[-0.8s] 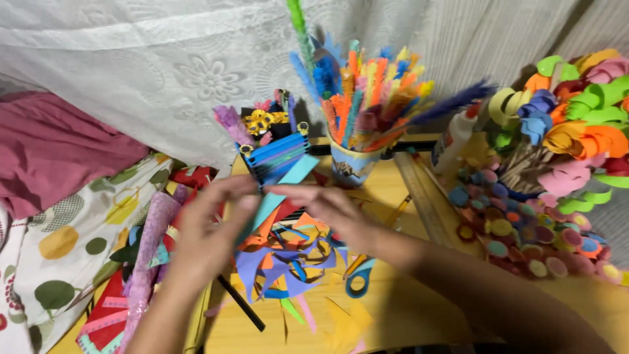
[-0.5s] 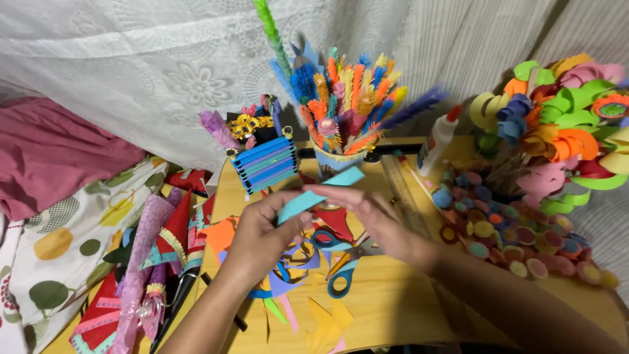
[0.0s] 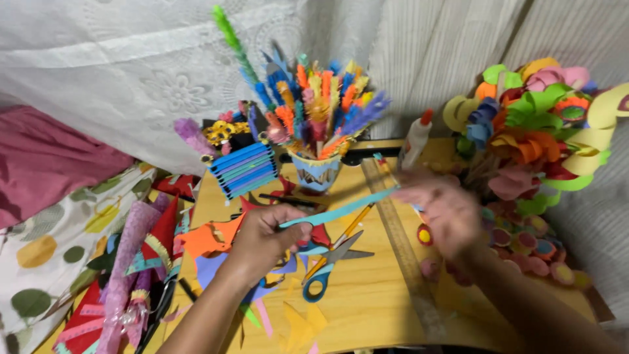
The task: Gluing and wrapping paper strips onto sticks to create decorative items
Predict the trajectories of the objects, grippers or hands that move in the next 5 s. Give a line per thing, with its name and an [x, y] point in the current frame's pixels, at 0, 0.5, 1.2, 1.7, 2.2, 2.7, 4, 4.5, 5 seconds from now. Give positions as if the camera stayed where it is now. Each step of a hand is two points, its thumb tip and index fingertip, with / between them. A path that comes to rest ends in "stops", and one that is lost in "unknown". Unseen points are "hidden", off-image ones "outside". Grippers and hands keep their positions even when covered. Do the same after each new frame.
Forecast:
light blue paper strip: [336, 212] [407, 215] [413, 227] [418, 219] [442, 225] [453, 225] [419, 201] [412, 205] [411, 204]
blue-handled scissors: [329, 259] [329, 259] [329, 259] [323, 262] [318, 266] [320, 265] [344, 232] stops
left hand: [307, 228]/[310, 224] [347, 238]/[356, 218] [347, 230]/[348, 226] [315, 287]/[315, 268] [306, 291]/[300, 271] [294, 286]/[296, 278] [357, 261]/[344, 241] stops
right hand: [432, 201]/[407, 176] [369, 225]/[360, 211] [368, 237]/[364, 207] [372, 226]/[363, 211] [389, 225]/[386, 211] [399, 221]/[396, 208] [364, 204]/[363, 188] [359, 209]/[359, 193] [358, 209]/[356, 195]

